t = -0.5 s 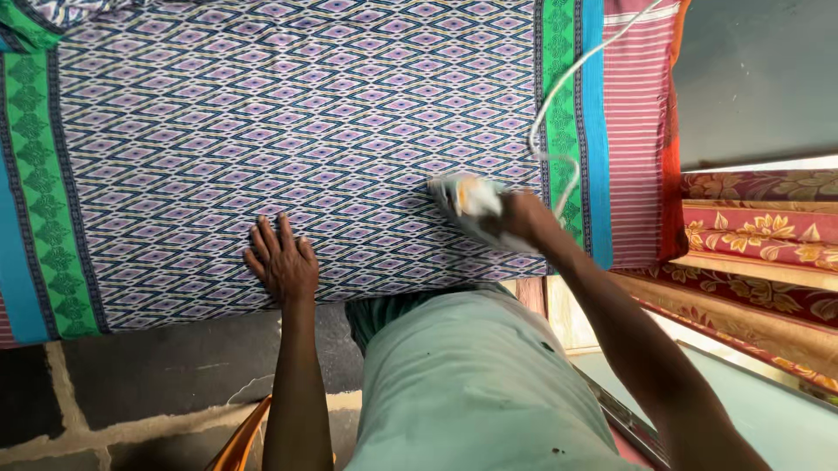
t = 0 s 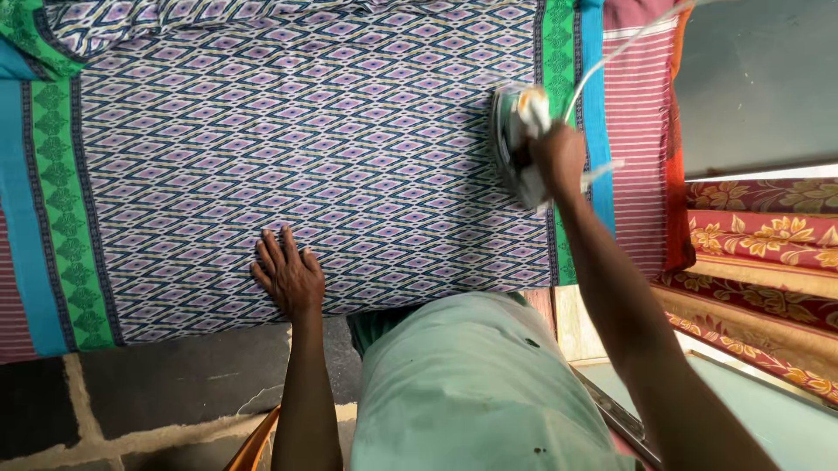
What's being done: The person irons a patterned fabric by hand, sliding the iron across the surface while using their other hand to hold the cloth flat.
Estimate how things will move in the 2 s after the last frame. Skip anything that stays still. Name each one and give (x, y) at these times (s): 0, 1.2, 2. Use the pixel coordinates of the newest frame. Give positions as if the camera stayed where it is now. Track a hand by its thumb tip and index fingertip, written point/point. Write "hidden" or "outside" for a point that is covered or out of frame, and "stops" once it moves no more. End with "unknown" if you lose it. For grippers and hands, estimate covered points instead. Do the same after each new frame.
white corded clothes iron: (522, 144) (515, 171) (577, 136)
right hand: (528, 132)/(548, 136) (522, 164)/(533, 159) (582, 126)/(600, 120)

